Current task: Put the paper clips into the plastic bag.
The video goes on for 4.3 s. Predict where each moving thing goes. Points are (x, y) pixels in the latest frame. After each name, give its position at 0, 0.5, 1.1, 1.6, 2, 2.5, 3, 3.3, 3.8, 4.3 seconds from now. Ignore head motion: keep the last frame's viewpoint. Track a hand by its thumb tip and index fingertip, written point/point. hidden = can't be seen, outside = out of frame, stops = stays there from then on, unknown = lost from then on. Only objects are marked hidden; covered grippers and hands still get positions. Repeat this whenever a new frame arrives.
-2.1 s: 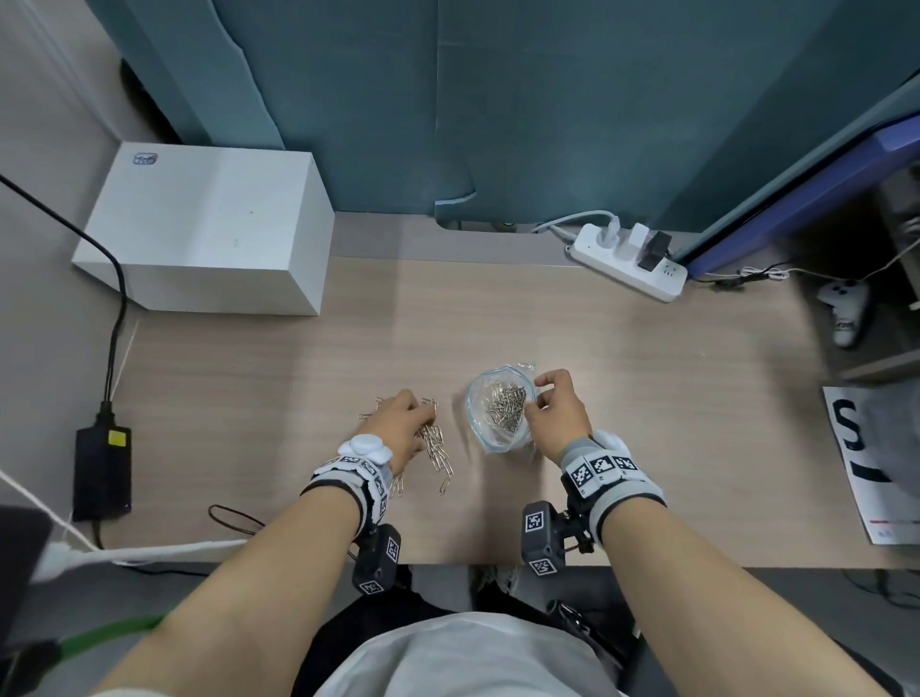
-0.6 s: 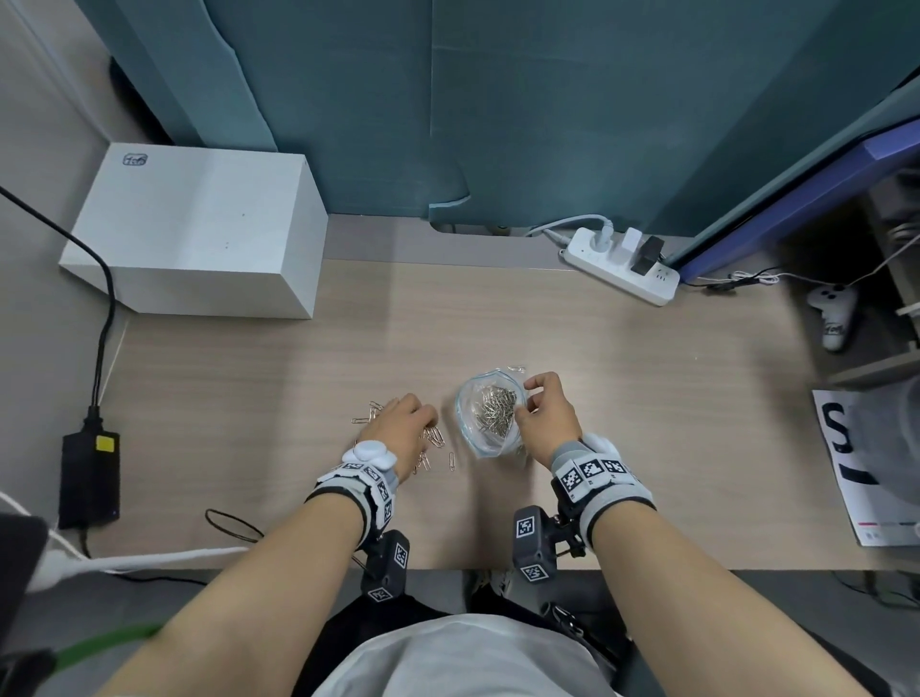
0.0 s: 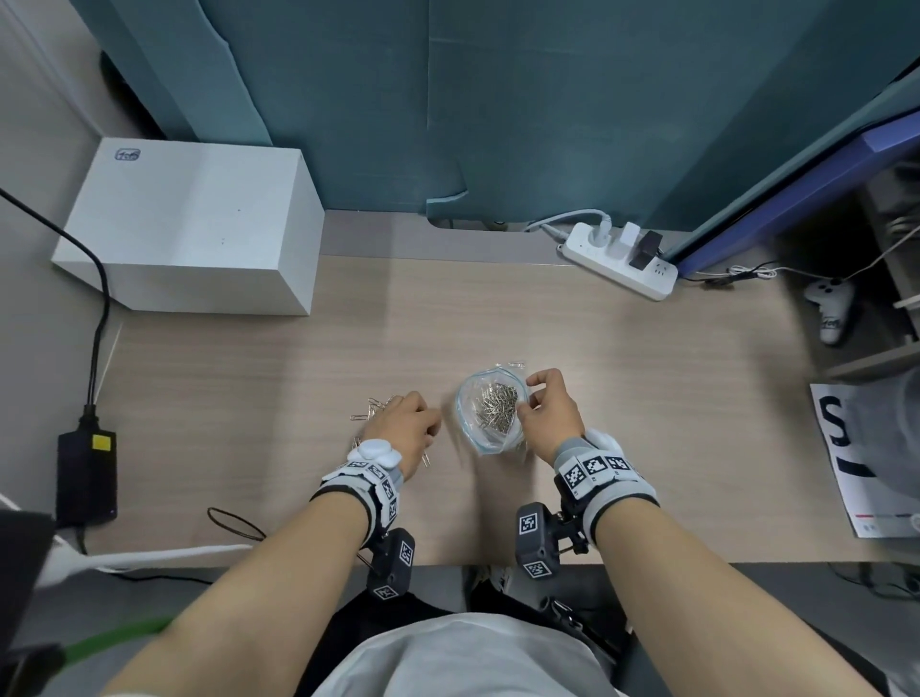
bunch of metal paper clips: (420, 438) (406, 448) (414, 446) (416, 447) (416, 439) (418, 446) (416, 444) (421, 438) (423, 443) (413, 457)
left hand: (426, 438)/(433, 431) (403, 461)/(406, 434) (417, 425)/(416, 420) (429, 434)/(418, 402) (419, 450)/(415, 426) (423, 429)/(424, 424) (419, 418)/(424, 404) (430, 446)/(446, 423) (412, 445)/(441, 423) (417, 470)/(424, 444)

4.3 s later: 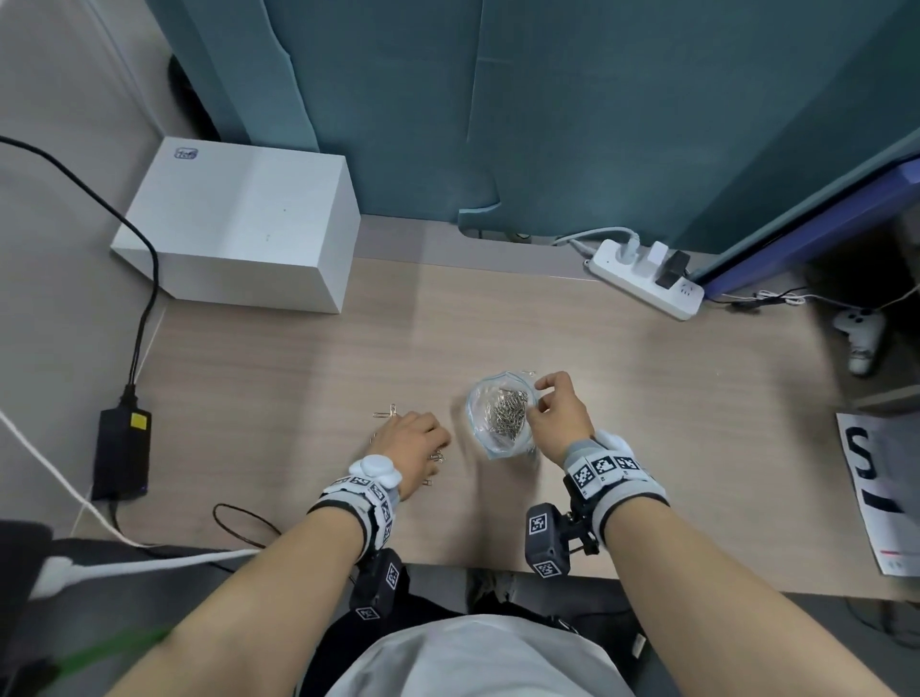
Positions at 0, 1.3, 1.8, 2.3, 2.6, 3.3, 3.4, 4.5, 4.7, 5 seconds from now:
bunch of metal paper clips: (433, 458) (476, 406) (442, 443) (417, 452) (419, 456) (430, 453) (434, 453) (433, 448) (424, 440) (412, 436)
left hand: (437, 471)/(444, 447) (483, 415)/(484, 407) (449, 458)/(451, 430) (423, 476)/(424, 436) (415, 473)/(427, 438) (413, 430)/(419, 434) (426, 426)/(432, 425) (446, 448)/(439, 422) (452, 448)/(448, 424) (409, 432)/(413, 405)

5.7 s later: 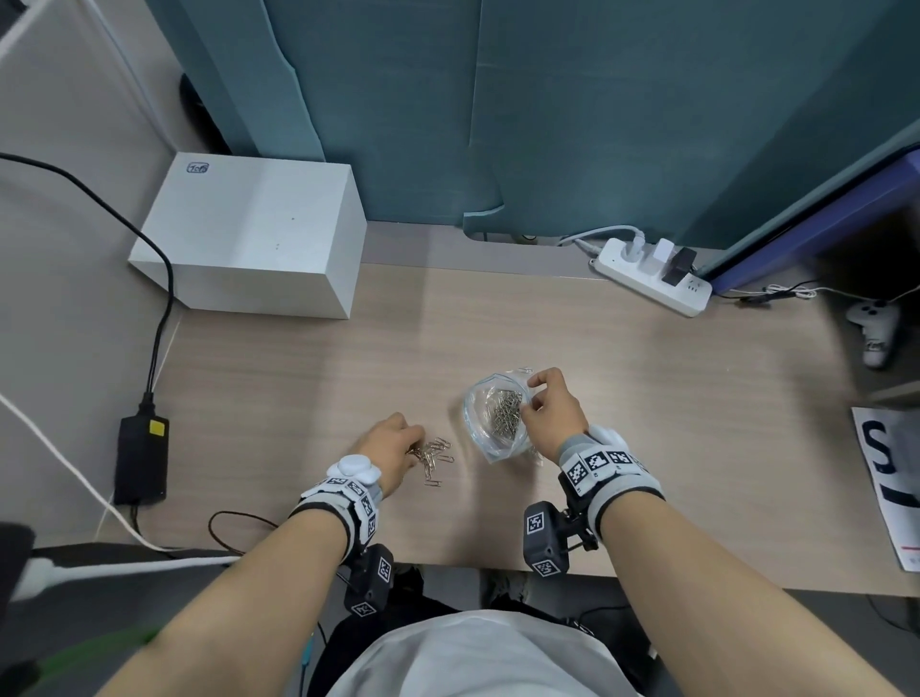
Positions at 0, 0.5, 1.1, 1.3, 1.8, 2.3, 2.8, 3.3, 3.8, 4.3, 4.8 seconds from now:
bunch of metal paper clips: (428, 454) (437, 450) (439, 449) (440, 456) (442, 454) (496, 414) (441, 452) (414, 458) (422, 461) (476, 413) hidden
left hand: (414, 460)/(419, 448) (441, 437)/(445, 431) (451, 472)/(450, 427) (443, 488)/(449, 444) (433, 450)/(441, 449) (497, 425)/(498, 415) (444, 455)/(446, 446) (418, 487)/(418, 451) (410, 463)/(413, 460) (474, 428)/(474, 420) (431, 460)/(435, 451)
right hand: (528, 405)/(531, 388) (526, 407)/(530, 389) (530, 409)/(533, 392) (531, 409)/(533, 394) (531, 409)/(533, 393) (529, 411)/(530, 392) (530, 408)/(531, 391) (516, 406)/(516, 389) stops

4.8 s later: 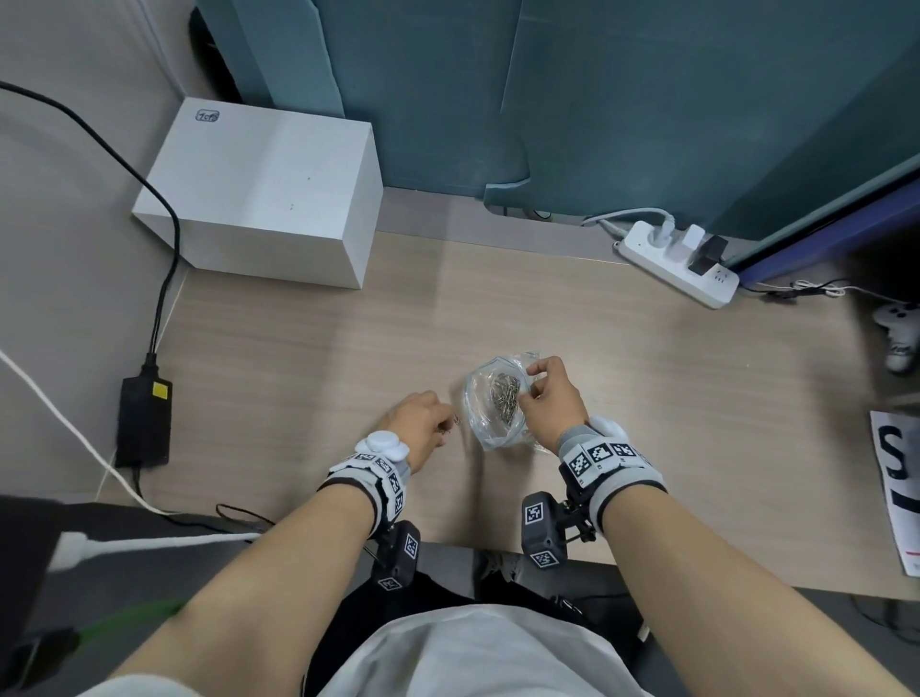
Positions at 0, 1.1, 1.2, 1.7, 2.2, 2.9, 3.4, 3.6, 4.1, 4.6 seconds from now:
clear plastic zip bag: (497, 402) (517, 387) (522, 386) (512, 391) (500, 402) stops
bunch of metal paper clips: hidden (438, 435) (434, 438) (412, 450) (418, 445) (494, 391) (419, 451) (416, 456) (422, 454) (486, 404)
left hand: (440, 439)/(446, 430) (430, 424)/(464, 404) (441, 431)/(482, 414) (410, 458)/(423, 430) (406, 455)/(412, 443) (495, 403)/(496, 394) (413, 448)/(430, 439) (405, 463)/(421, 444) (397, 461)/(403, 454) (479, 406)/(479, 400)
right hand: (527, 393)/(528, 376) (553, 374)/(552, 355) (559, 372)/(557, 353) (543, 376)/(541, 356) (527, 385)/(524, 368) (528, 389)/(526, 370) (531, 387)/(527, 369) (529, 387)/(525, 370) stops

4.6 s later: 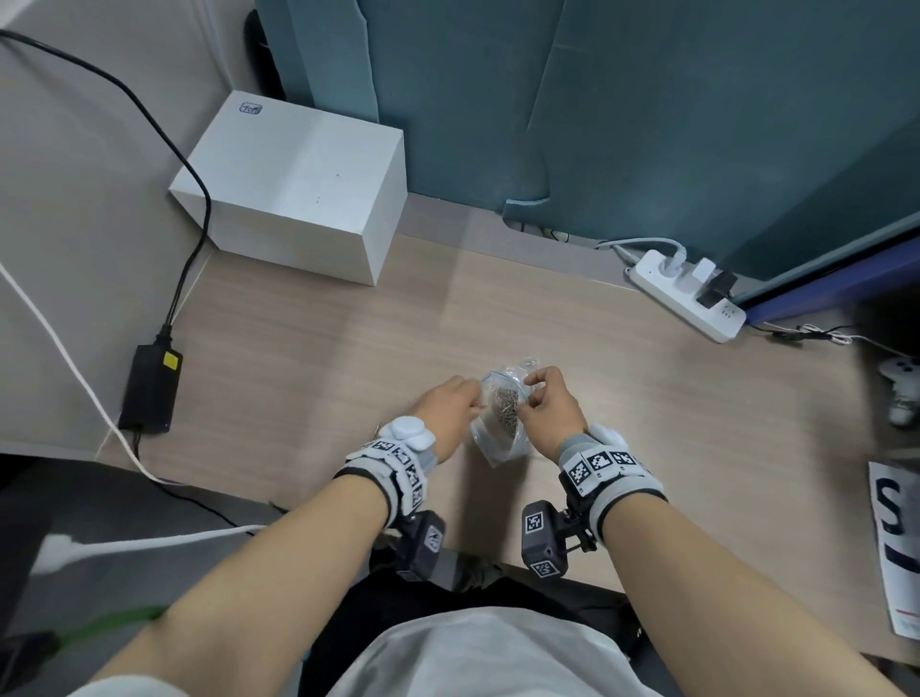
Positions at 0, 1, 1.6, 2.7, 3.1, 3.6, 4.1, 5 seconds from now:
bunch of metal paper clips: (483, 408) (398, 446) (417, 441) (413, 443) (406, 450) (412, 458) (413, 452) (415, 443)
left hand: (476, 410)/(477, 404) (403, 460)/(399, 440) (404, 442)/(409, 438) (416, 430)/(424, 432) (392, 452)/(418, 446) (408, 454)/(410, 452) (422, 437)/(421, 435) (425, 445)/(416, 432)

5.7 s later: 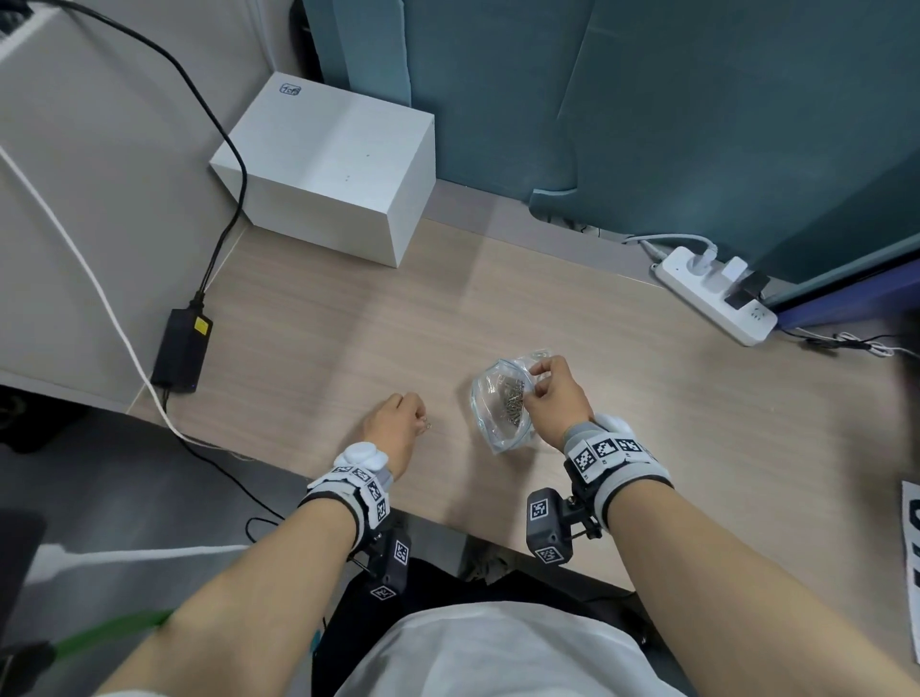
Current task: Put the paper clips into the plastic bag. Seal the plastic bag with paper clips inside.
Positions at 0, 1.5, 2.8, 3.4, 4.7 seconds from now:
clear plastic zip bag: (502, 404) (525, 416) (597, 326) (594, 287) (593, 320)
bunch of metal paper clips: hidden (516, 428) (575, 350) (553, 323) (558, 360)
left hand: (419, 421)/(418, 419) (498, 406)/(505, 394) (552, 271)/(554, 273) (554, 230)/(564, 221) (618, 278)/(598, 268)
right hand: (532, 392)/(532, 375) (533, 444)/(543, 442) (694, 339)/(656, 339) (685, 289)/(679, 297) (628, 352)/(630, 346)

